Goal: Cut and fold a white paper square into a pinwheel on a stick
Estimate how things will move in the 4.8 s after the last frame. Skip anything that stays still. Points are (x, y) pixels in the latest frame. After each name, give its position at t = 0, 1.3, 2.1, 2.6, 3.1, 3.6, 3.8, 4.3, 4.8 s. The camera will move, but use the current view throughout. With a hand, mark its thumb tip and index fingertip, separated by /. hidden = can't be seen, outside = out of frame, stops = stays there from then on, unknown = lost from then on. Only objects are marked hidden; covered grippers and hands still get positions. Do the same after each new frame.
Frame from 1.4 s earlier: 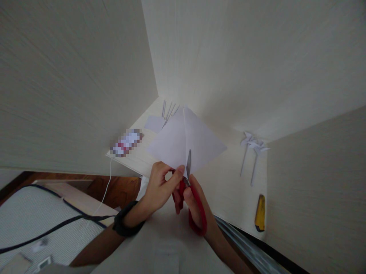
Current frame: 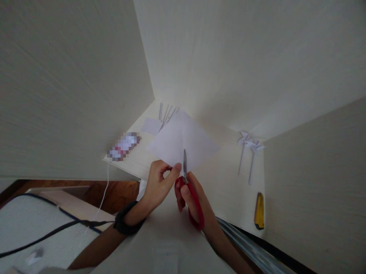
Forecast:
white paper square: (183, 142) (184, 142) (185, 140) (193, 102) hidden hidden hidden hidden hidden
red-handled scissors: (186, 183) (185, 182) (185, 179) (195, 174) hidden hidden hidden hidden hidden
left hand: (177, 165)/(171, 182) (178, 163)/(171, 180) (180, 159)/(171, 175) (184, 139)/(176, 167) unknown
right hand: (179, 185)/(179, 191) (183, 183)/(176, 191) (182, 180)/(179, 188) (192, 183)/(181, 177) unknown

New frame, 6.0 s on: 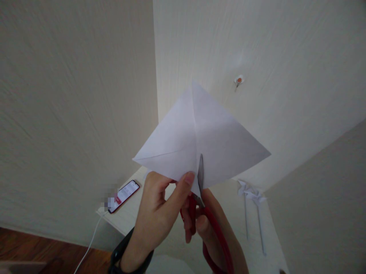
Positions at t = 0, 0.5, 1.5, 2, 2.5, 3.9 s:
left hand: (189, 173)/(190, 210) (191, 174)/(193, 209) (184, 173)/(186, 201) (189, 175)/(183, 211) (189, 176)/(187, 210) (190, 175)/(183, 213)
right hand: (195, 217)/(181, 205) (195, 218)/(181, 206) (195, 223)/(179, 206) (200, 231)/(172, 195) (200, 235)/(172, 192) (199, 235)/(171, 189)

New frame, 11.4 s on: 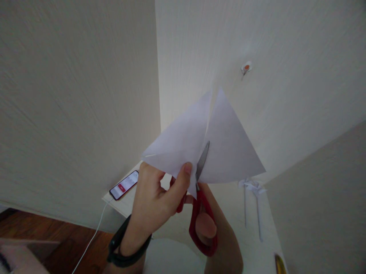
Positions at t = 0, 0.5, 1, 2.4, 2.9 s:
white paper square: (204, 145) (202, 143) hidden hidden (196, 146)
right hand: (199, 212)/(168, 185) (212, 224)/(175, 188) (182, 232)/(173, 191) (207, 233)/(172, 194) (204, 234)/(171, 195)

